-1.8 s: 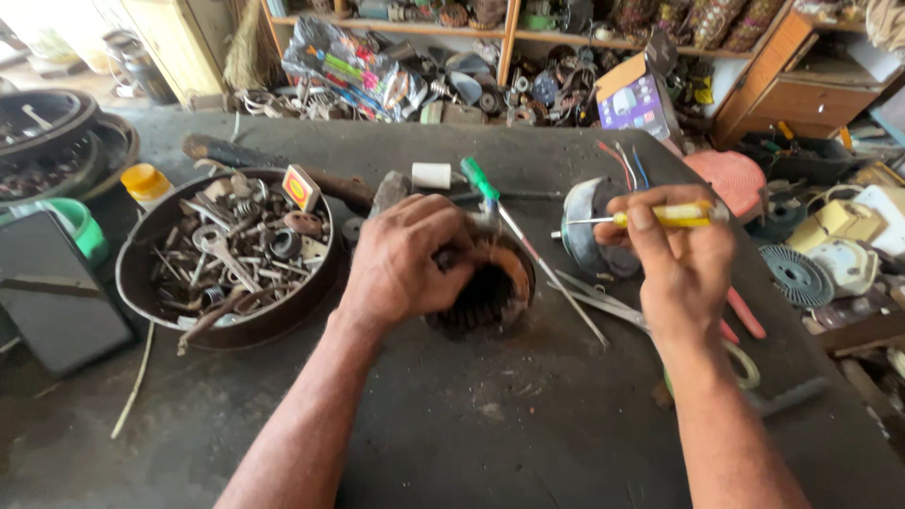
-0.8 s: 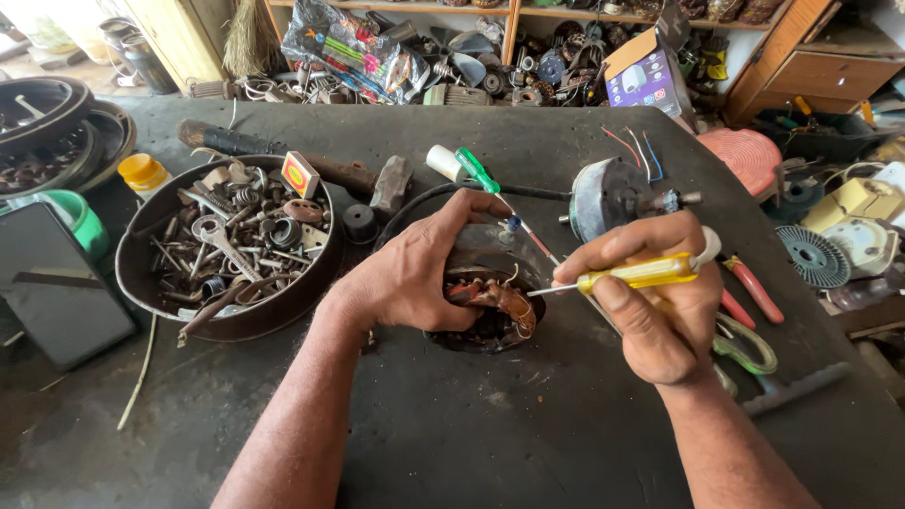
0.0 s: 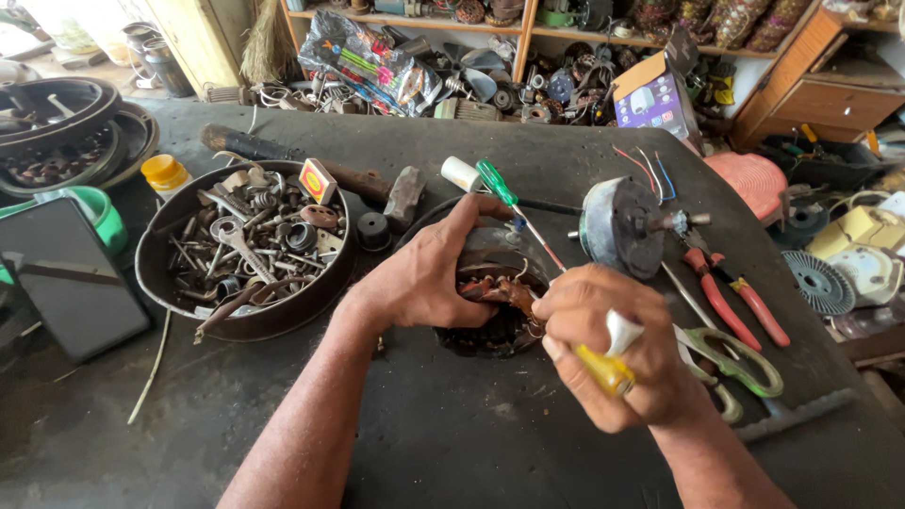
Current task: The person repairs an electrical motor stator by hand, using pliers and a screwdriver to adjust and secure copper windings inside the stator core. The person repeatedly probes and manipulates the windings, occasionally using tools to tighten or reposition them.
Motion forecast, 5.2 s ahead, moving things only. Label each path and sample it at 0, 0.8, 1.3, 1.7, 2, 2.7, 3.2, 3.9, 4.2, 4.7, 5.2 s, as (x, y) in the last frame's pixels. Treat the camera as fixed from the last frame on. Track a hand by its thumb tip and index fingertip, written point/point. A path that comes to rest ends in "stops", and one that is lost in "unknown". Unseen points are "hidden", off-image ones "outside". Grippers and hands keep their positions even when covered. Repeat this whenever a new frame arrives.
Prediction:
round motor stator with copper windings: (489, 298) (489, 291) (485, 289) (490, 283) (492, 286) (490, 285) (495, 291) (497, 290) (489, 290) (489, 285) (490, 279)
yellow-handled screwdriver: (591, 361) (615, 304) (581, 332) (603, 302) (671, 272) (585, 270) (597, 297) (690, 307) (683, 257) (599, 278) (634, 287)
left hand: (488, 312)/(505, 208) (486, 301)/(489, 199) (486, 295)/(482, 198) (488, 288)/(474, 196) (493, 291)/(484, 196) (489, 288)/(482, 195) (496, 305)/(506, 208) (492, 300)/(498, 203) (489, 296)/(493, 204) (484, 288)/(484, 200) (481, 283)/(482, 200)
right hand: (551, 340)/(558, 333) (571, 297)/(582, 292) (545, 309)/(541, 310) (577, 273)/(552, 265) (624, 233)/(624, 225) (548, 261)/(544, 255) (552, 268)/(534, 252) (663, 240)/(656, 256) (642, 224)/(637, 219) (567, 264)/(580, 248) (587, 274)/(595, 276)

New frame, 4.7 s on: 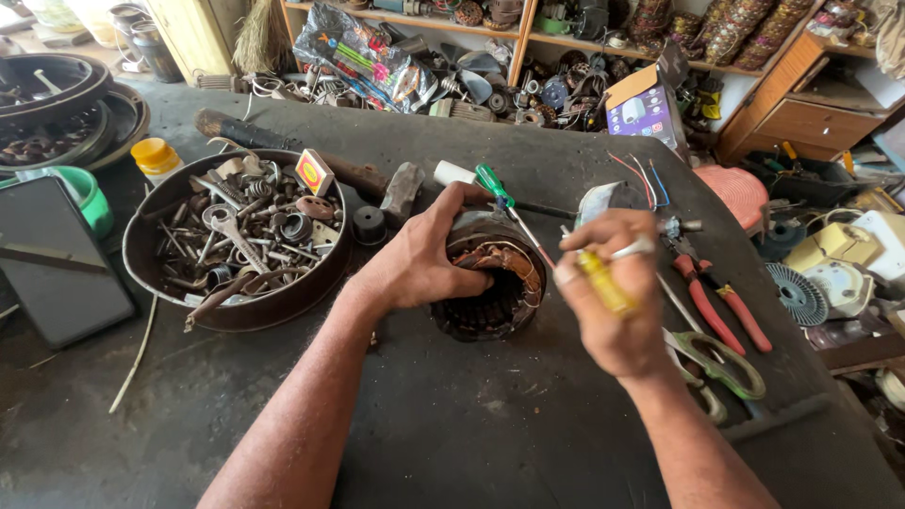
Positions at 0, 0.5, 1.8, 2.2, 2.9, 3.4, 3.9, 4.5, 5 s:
yellow-handled screwdriver: (598, 277) (632, 287) (583, 308) (619, 270) (606, 257) (623, 254) (571, 279) (601, 256) (655, 241)
left hand: (483, 284)/(485, 197) (481, 279)/(483, 197) (478, 266)/(463, 194) (476, 263)/(462, 188) (473, 261)/(460, 186) (474, 264)/(463, 189) (477, 266)/(465, 196) (475, 267)/(466, 194) (498, 269)/(476, 195)
right hand: (567, 263)/(581, 247) (587, 272)/(595, 274) (536, 276)/(539, 268) (573, 254)/(582, 250) (582, 247)/(580, 240) (570, 247)/(565, 232) (522, 270)/(525, 265) (556, 251)/(550, 246) (619, 231)/(641, 216)

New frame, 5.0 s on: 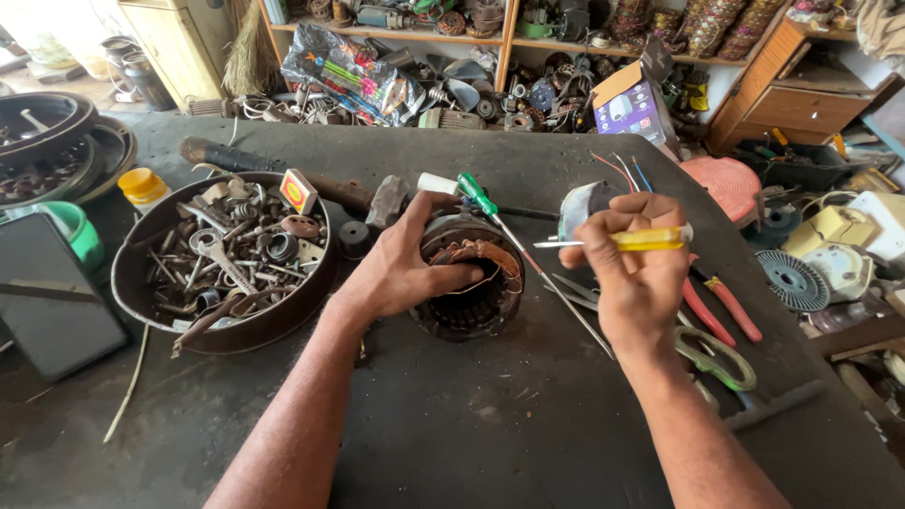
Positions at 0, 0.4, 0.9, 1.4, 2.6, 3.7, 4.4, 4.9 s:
yellow-handled screwdriver: (625, 240) (576, 267) (558, 300) (656, 265) (573, 245) (581, 255) (528, 302) (494, 324)
left hand: (475, 277)/(451, 204) (467, 276)/(448, 204) (462, 274)/(442, 200) (457, 270)/(441, 201) (453, 271)/(441, 201) (451, 270)/(441, 200) (450, 269)/(437, 199) (445, 261)/(428, 200)
right hand: (588, 232)/(610, 216) (548, 263)/(573, 229) (526, 284)/(527, 272) (615, 233)/(607, 232) (547, 248)/(545, 254) (562, 257)/(572, 239) (501, 293)/(493, 286) (497, 328)/(479, 330)

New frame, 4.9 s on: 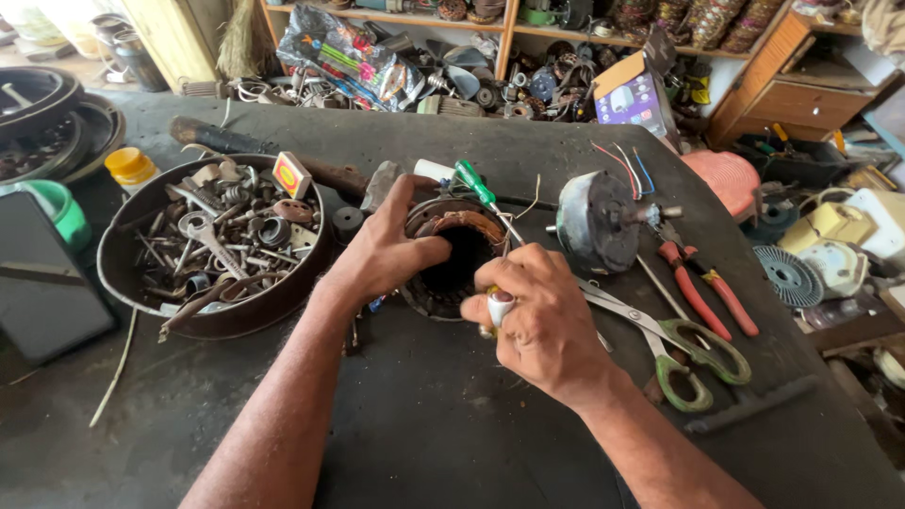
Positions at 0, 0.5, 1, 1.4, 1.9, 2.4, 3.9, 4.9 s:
round motor stator with copper windings: (454, 260) (455, 258) (456, 262) (455, 262) (455, 263) (456, 264) (475, 259) (458, 264)
yellow-handled screwdriver: (492, 314) (521, 296) (573, 300) (562, 271) (562, 260) (558, 262) hidden (605, 256)
left hand: (443, 249)/(426, 187) (441, 247)/(423, 182) (445, 249)/(416, 174) (444, 255)/(426, 191) (443, 256)/(427, 189) (445, 255)/(430, 190) (469, 251)/(443, 181) (450, 253)/(432, 179)
right hand: (495, 318)/(477, 320) (504, 293)/(489, 295) (539, 266)/(527, 244) (523, 250)/(508, 227) (520, 259)/(517, 250) (521, 254)/(517, 246) (509, 271)/(509, 262) (569, 234)/(575, 233)

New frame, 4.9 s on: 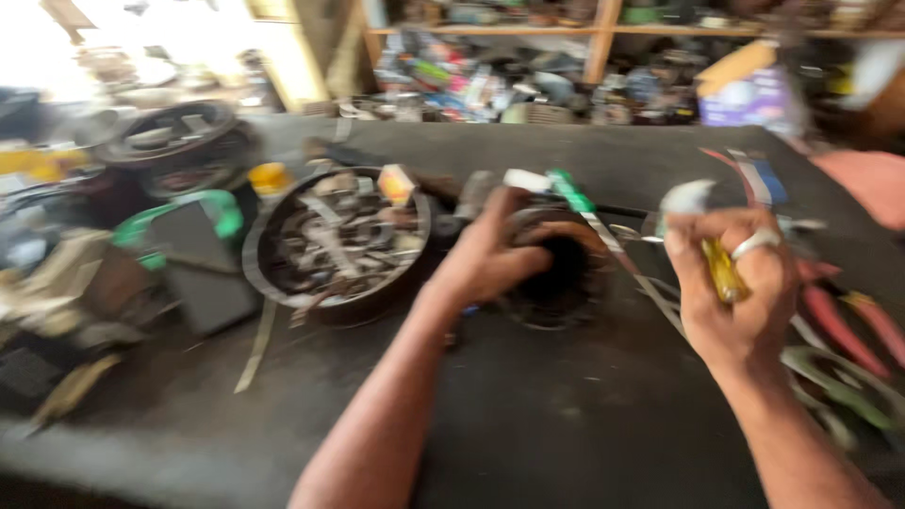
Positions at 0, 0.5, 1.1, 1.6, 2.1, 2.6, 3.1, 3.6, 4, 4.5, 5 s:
round motor stator with copper windings: (553, 269) (567, 269) (567, 273) (562, 271) (570, 276) (570, 276) (571, 279) stops
yellow-handled screwdriver: (718, 269) (721, 251) (716, 255) (706, 256) (718, 245) (714, 244) (717, 247) (713, 251) (670, 242) (678, 243) (667, 265)
left hand: (546, 258)/(532, 185) (553, 258)/(544, 197) (551, 262)/(543, 197) (549, 266)/(544, 194) (554, 274)/(556, 196) (555, 275)/(560, 195) (555, 279)/(556, 198) (552, 279)/(560, 198) (561, 289)/(575, 202) (559, 295)/(578, 206) (560, 284)/(570, 200)
right hand: (676, 244)/(683, 243) (675, 252)/(717, 204) (670, 255)/(732, 191) (667, 255)/(726, 191) (675, 249)/(730, 185) (677, 249)/(737, 185) (684, 253)/(730, 181) (680, 263)/(729, 194) (642, 262)/(671, 197) (657, 251)/(678, 190) (663, 271)/(636, 216)

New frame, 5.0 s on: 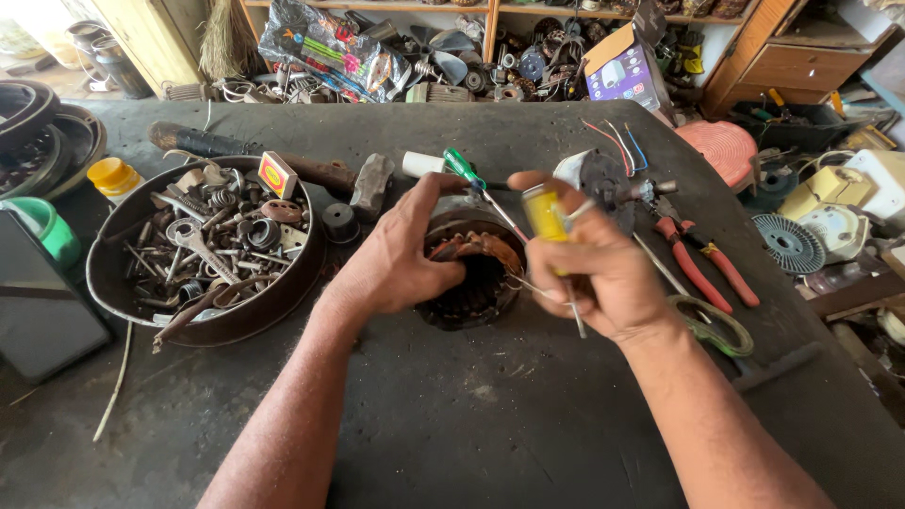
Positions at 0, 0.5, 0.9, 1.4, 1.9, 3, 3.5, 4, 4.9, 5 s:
round motor stator with copper windings: (470, 269) (468, 260) (461, 255) (459, 257) (460, 257) (457, 254) (456, 252) stops
yellow-handled screwdriver: (554, 240) (591, 211) (553, 246) (545, 253) (575, 229) (567, 237) (582, 235) hidden hidden hidden
left hand: (458, 270)/(460, 183) (456, 258)/(448, 178) (453, 250)/(432, 180) (451, 249)/(431, 177) (450, 250)/(430, 179) (442, 241)/(422, 180) (442, 242)/(420, 179) (438, 242)/(417, 176) stops
right hand: (551, 247)/(523, 195) (566, 229)/(563, 219) (515, 258)/(526, 253) (507, 244)/(521, 245) (528, 236)/(528, 240) (527, 241)/(529, 241) (547, 225)/(540, 232) (746, 262)/(695, 320) (593, 241)/(574, 267) (575, 235)/(559, 259)

